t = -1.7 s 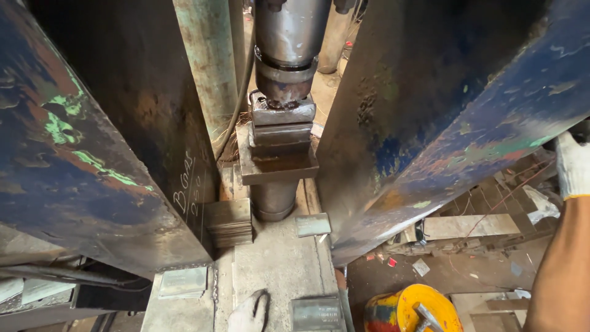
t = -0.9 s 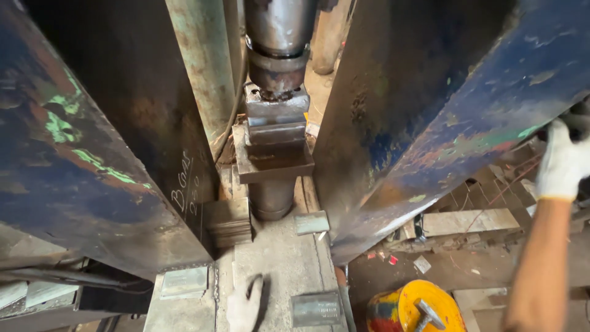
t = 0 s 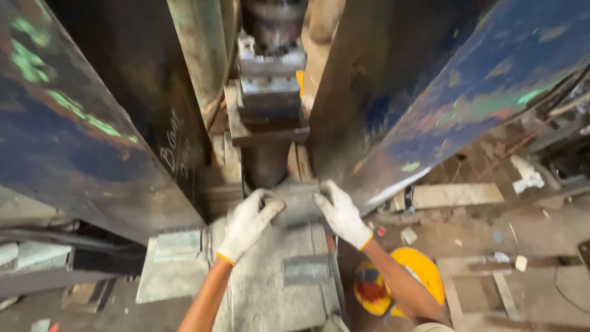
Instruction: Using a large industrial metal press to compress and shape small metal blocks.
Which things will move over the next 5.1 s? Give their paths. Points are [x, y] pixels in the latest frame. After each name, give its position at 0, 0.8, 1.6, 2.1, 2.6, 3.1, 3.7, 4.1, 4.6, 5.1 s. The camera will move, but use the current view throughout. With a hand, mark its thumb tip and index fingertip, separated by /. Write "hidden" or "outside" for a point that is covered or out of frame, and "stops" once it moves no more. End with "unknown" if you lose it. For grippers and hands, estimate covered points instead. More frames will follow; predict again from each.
small grey metal plate: [297, 204] [306, 271] stops
small grey metal plate: [301, 188] [301, 188] [297, 190] [298, 190] [303, 128] [280, 85] [271, 88] [267, 83] stops
left hand: [278, 201]/[268, 189] [285, 251]/[293, 242] [244, 259]/[257, 254] [247, 248]/[258, 243] [278, 130]/[284, 140] [255, 92]/[245, 80] [244, 88]/[236, 88] [240, 134]/[233, 123] [263, 262]/[264, 254] [264, 260]/[264, 252]
right hand: [316, 197]/[322, 181] [314, 222]/[316, 210] [290, 223]/[297, 190] [289, 224]/[294, 195] [337, 111]/[324, 105] [334, 41]/[320, 29] [295, 86]/[306, 81] [320, 131]/[328, 117] [551, 110]/[573, 89] [549, 95]/[565, 80]

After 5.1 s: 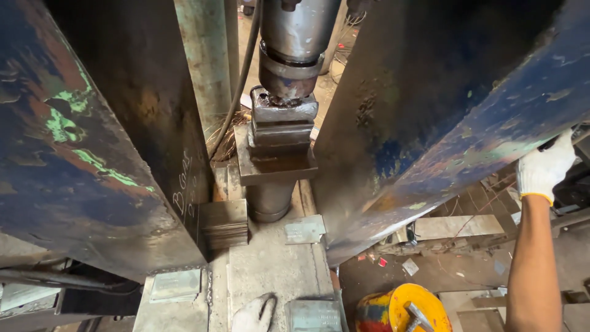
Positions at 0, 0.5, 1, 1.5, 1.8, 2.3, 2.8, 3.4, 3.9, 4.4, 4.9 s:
small grey metal plate: [282, 127] [282, 127] [282, 127] [282, 127] [282, 127] [282, 127] [279, 127] [325, 287] [319, 312] stops
left hand: [271, 302]/[271, 293] [271, 302]/[272, 293] [272, 302]/[271, 293] [270, 301]/[270, 291] [271, 300]/[270, 290] [266, 276]/[266, 271] [270, 139]/[239, 108] [304, 273]/[306, 274] [296, 300]/[306, 278] [284, 307]/[298, 293] [260, 315]/[261, 300]
right hand: [547, 140]/[561, 126] [547, 140]/[561, 126] [554, 139]/[560, 129] [548, 132]/[559, 128] [545, 133]/[549, 132] [542, 140]/[559, 133] [298, 140]/[314, 112] [349, 274]/[350, 266] [339, 298]/[346, 304] outside/[327, 285] [300, 243]/[287, 233]

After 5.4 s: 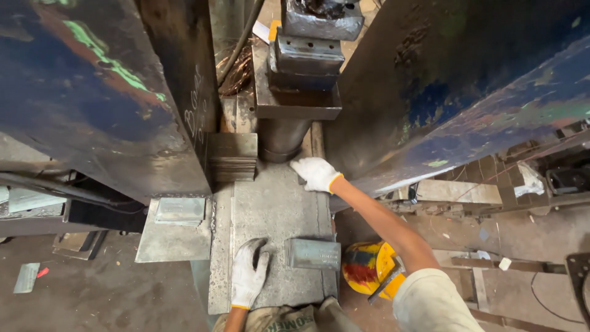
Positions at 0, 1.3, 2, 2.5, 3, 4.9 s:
small grey metal plate: [307, 172] [309, 185] [323, 160] [313, 50] [310, 54] [304, 47]
left hand: [266, 253]/[263, 241] [267, 252]/[265, 241] [292, 165]/[308, 166] [300, 56]/[305, 61] [291, 59]/[276, 38] unknown
right hand: [305, 189]/[292, 164] [303, 205]/[305, 178] [348, 169]/[348, 128] [394, 23]/[378, 16] [357, 41]/[355, 33] outside

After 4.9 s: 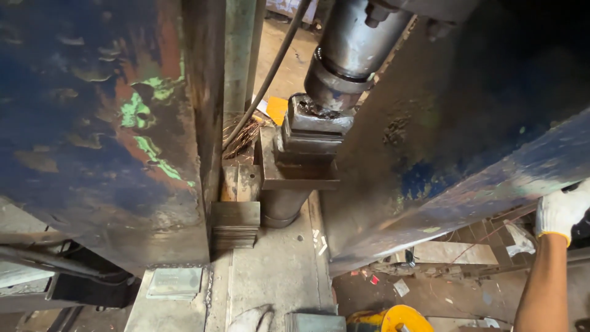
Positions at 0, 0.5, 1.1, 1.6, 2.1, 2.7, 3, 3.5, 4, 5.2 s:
small grey metal plate: [313, 136] [313, 136] [313, 136] [313, 136] [313, 136] [314, 136] [318, 154] [326, 330] outside outside
right hand: [577, 176]/[572, 164] [565, 181]/[585, 165] [573, 181]/[589, 169] [565, 179]/[576, 173] [546, 183]/[565, 178] [332, 148]/[356, 122] [343, 172]/[356, 154] [353, 313]/[351, 312] [340, 325]/[352, 328] [295, 272]/[293, 244]

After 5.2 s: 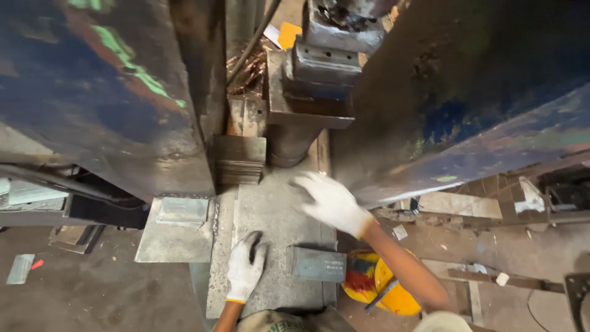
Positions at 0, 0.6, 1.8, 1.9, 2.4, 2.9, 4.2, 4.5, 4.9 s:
small grey metal plate: [240, 148] [235, 149] [325, 167] [340, 137] [313, 65] stops
left hand: [262, 246]/[257, 234] [260, 244]/[257, 234] [301, 172]/[317, 171] [328, 140]/[335, 146] [300, 77]/[301, 79] [303, 62]/[291, 52] [270, 257]/[272, 246] [269, 252]/[271, 244] [269, 250]/[271, 242]
right hand: [297, 207]/[297, 180] [257, 172]/[255, 138] [356, 189]/[353, 142] [383, 139]/[377, 114] [396, 34]/[370, 25] [346, 74]/[353, 77] outside outside outside

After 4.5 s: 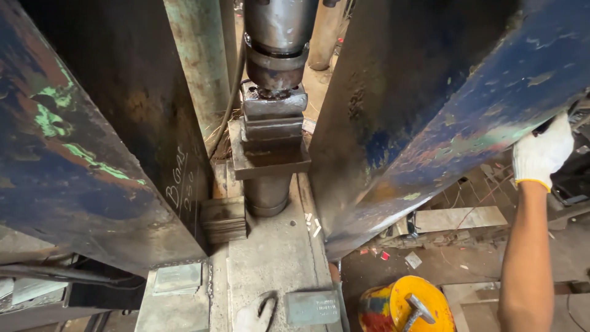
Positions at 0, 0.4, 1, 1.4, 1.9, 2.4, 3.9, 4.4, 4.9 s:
small grey metal plate: [274, 124] [274, 124] [274, 124] [274, 124] [274, 124] [274, 124] [305, 266] stops
left hand: [272, 301]/[273, 292] [272, 299]/[273, 291] [272, 299]/[273, 290] [272, 298]/[273, 290] [272, 298]/[272, 290] [272, 298]/[273, 289] [271, 267]/[278, 267] [258, 289]/[262, 285] [256, 288]/[260, 283]
right hand: [540, 129]/[560, 115] [542, 132]/[551, 125] [545, 132]/[550, 124] [546, 129]/[547, 121] [533, 126]/[543, 121] [514, 128]/[545, 122] [315, 254]/[316, 259] [256, 224]/[256, 209] [224, 221]/[218, 196]

